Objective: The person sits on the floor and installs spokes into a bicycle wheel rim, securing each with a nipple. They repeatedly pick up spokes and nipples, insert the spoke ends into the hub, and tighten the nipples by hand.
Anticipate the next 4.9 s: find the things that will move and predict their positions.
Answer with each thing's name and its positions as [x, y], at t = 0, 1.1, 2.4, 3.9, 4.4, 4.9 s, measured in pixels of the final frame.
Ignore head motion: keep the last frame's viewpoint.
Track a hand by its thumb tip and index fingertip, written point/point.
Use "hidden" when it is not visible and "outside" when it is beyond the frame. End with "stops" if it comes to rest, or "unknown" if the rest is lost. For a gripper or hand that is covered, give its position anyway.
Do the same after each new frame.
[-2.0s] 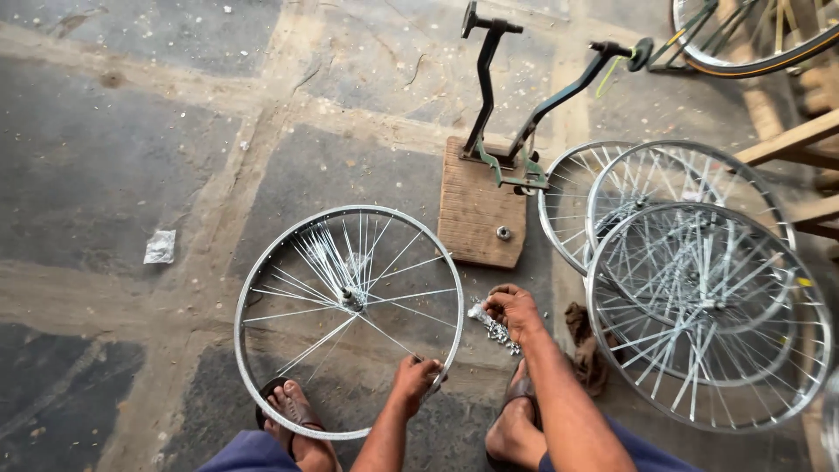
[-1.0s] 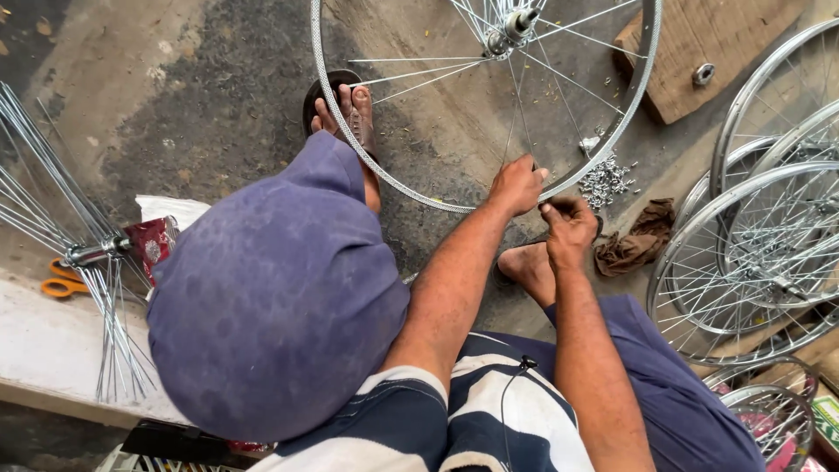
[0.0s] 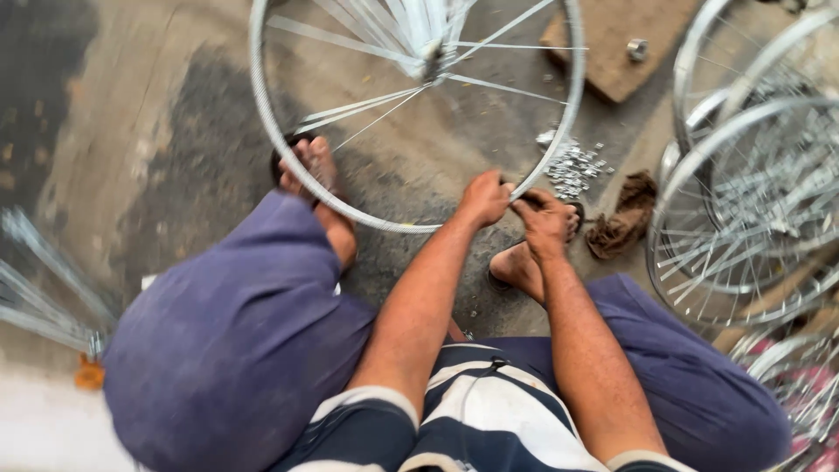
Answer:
partly laced silver bicycle wheel: [419, 63] [434, 66] [435, 64] [417, 70] [437, 67] [457, 76]
left hand: [512, 185]/[503, 185] [509, 186]/[488, 190] [508, 186]/[495, 185] [490, 188]/[469, 196] [506, 177]/[486, 183] [517, 177]/[491, 176]
right hand: [513, 201]/[516, 190] [553, 131]/[558, 124] [562, 142]/[564, 138] [579, 154]/[580, 156] [592, 129]/[594, 126] [612, 109]/[605, 111]

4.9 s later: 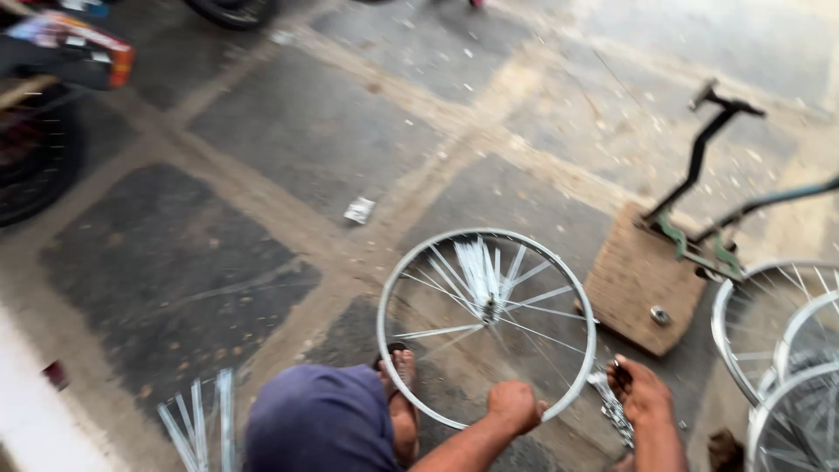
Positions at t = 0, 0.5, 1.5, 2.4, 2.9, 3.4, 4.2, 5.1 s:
partly laced silver bicycle wheel: [486, 323] [502, 317] [501, 315] [517, 300] [515, 301] [512, 303] [511, 284] [505, 282]
left hand: [543, 405]/[523, 405] [530, 398]/[525, 392] [611, 399]/[610, 390] [611, 394]/[619, 389] [610, 395]/[619, 388] [604, 393]/[604, 377] [551, 379]/[541, 372] [566, 358]/[556, 355]
right hand: [619, 352]/[617, 355] [632, 371]/[630, 369] [620, 395]/[621, 391] [615, 400]/[621, 395] [614, 396]/[626, 401] [609, 401]/[612, 395] [571, 405]/[574, 396] [571, 386]/[582, 382]

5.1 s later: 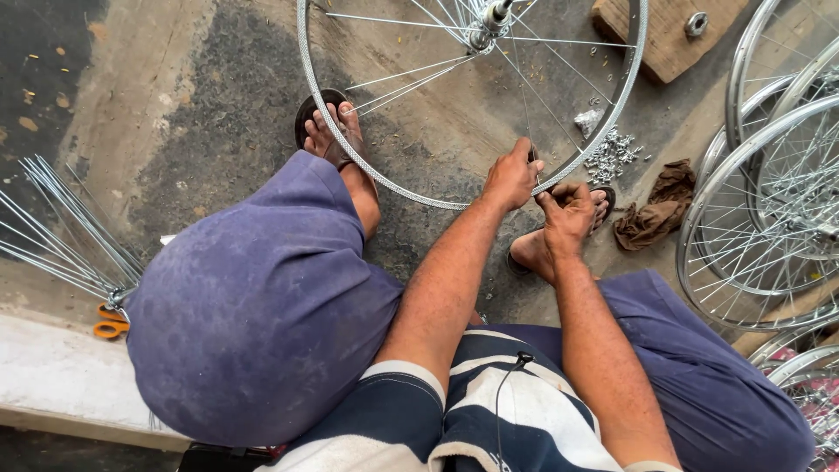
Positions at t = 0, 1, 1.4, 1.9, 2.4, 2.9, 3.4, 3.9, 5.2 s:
partly laced silver bicycle wheel: [475, 39] [479, 59] [485, 59] [487, 64] [498, 72] [494, 75] [495, 69] [494, 83] [473, 75]
left hand: [541, 160]/[527, 155] [538, 184]/[528, 160] [540, 187]/[527, 162] [537, 190]/[525, 163] [542, 194]/[522, 169] [543, 194]/[525, 170] [501, 135]/[475, 125] [502, 159]/[483, 146] [465, 129]/[460, 128]
right hand: [539, 192]/[555, 190] [539, 199]/[541, 192] [536, 202]/[540, 194] [533, 204]/[537, 195] [538, 212]/[543, 202] [537, 209]/[543, 199] [548, 208]/[541, 198] [549, 201]/[561, 194] [546, 170]/[558, 159]

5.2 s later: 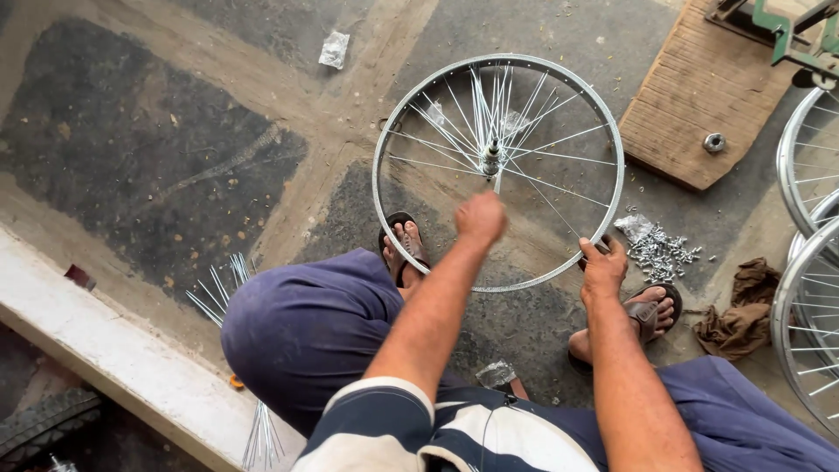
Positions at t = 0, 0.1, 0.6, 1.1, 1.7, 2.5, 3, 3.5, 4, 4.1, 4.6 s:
left hand: [493, 210]/[492, 210] [515, 206]/[504, 207] [470, 153]/[469, 153] [447, 159]/[454, 157] [462, 160]/[464, 153] [434, 205]/[412, 215] [561, 244]/[563, 255] [553, 269]/[551, 278] [551, 266]/[543, 277] stops
right hand: [583, 241]/[601, 232] [580, 241]/[601, 232] [578, 241]/[597, 231] [566, 245]/[594, 229] [569, 244]/[595, 231] [565, 250]/[598, 235] [575, 258]/[595, 239] [607, 239]/[615, 231] [623, 228]/[625, 221] [618, 230]/[618, 226] [662, 236]/[668, 229]

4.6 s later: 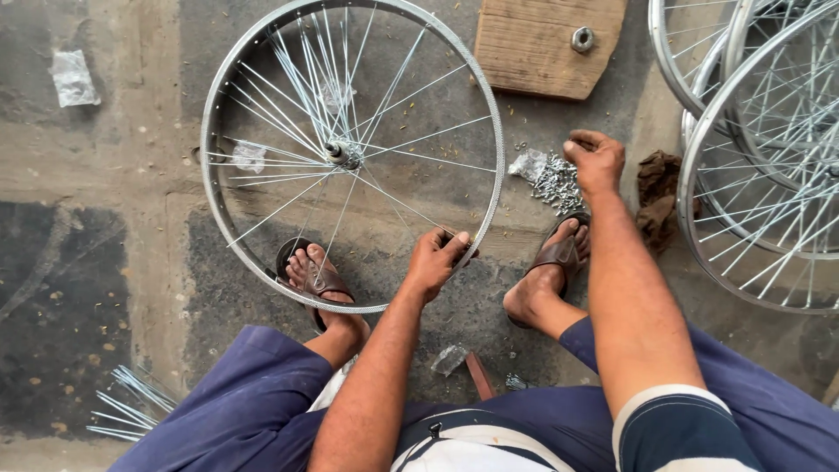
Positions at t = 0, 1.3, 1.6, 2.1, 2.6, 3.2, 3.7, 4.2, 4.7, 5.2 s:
partly laced silver bicycle wheel: [350, 155] [351, 157] [351, 156] [352, 152] [366, 140] stops
small silver spoke nipple: hidden [558, 169] [553, 186] [520, 192] [496, 213] [494, 214] hidden hidden hidden hidden
left hand: [465, 233]/[465, 244] [472, 233]/[468, 244] [473, 234]/[467, 245] [478, 223]/[475, 219] [498, 207]/[500, 204] [499, 210]/[501, 200] [502, 210]/[505, 199] [494, 192]/[494, 193] [496, 188]/[501, 196] [502, 196]/[505, 192]
right hand: [567, 145]/[571, 134] [569, 168]/[560, 171] [565, 184]/[561, 178] [527, 195]/[527, 185] [501, 212]/[494, 203] [500, 209]/[493, 204] [496, 217]/[495, 209] [525, 216]/[526, 202] [514, 210]/[523, 199] [518, 211]/[516, 198]

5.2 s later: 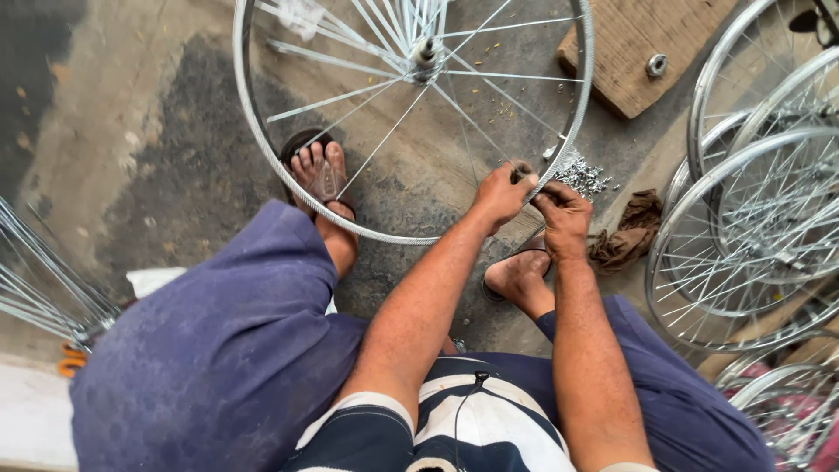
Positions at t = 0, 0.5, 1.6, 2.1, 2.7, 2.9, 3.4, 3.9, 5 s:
partly laced silver bicycle wheel: [416, 63] [423, 68] [441, 61] [439, 60] [439, 65] [448, 62] [447, 65] [428, 72] [432, 59]
left hand: [531, 177]/[528, 175] [523, 182]/[514, 185] [529, 174]/[509, 183] [527, 174]/[514, 183] [526, 180]/[510, 190] [530, 181]/[517, 188] [540, 177]/[526, 184] [505, 183]/[500, 163] [547, 164]/[536, 163]
right hand: [535, 196]/[539, 184] [524, 199]/[528, 188] [575, 120]/[582, 112] [592, 148]/[597, 141] [603, 192]/[608, 199] [598, 186]/[609, 193] [623, 164]/[625, 158] [566, 173]/[571, 167] [554, 186]/[572, 178]

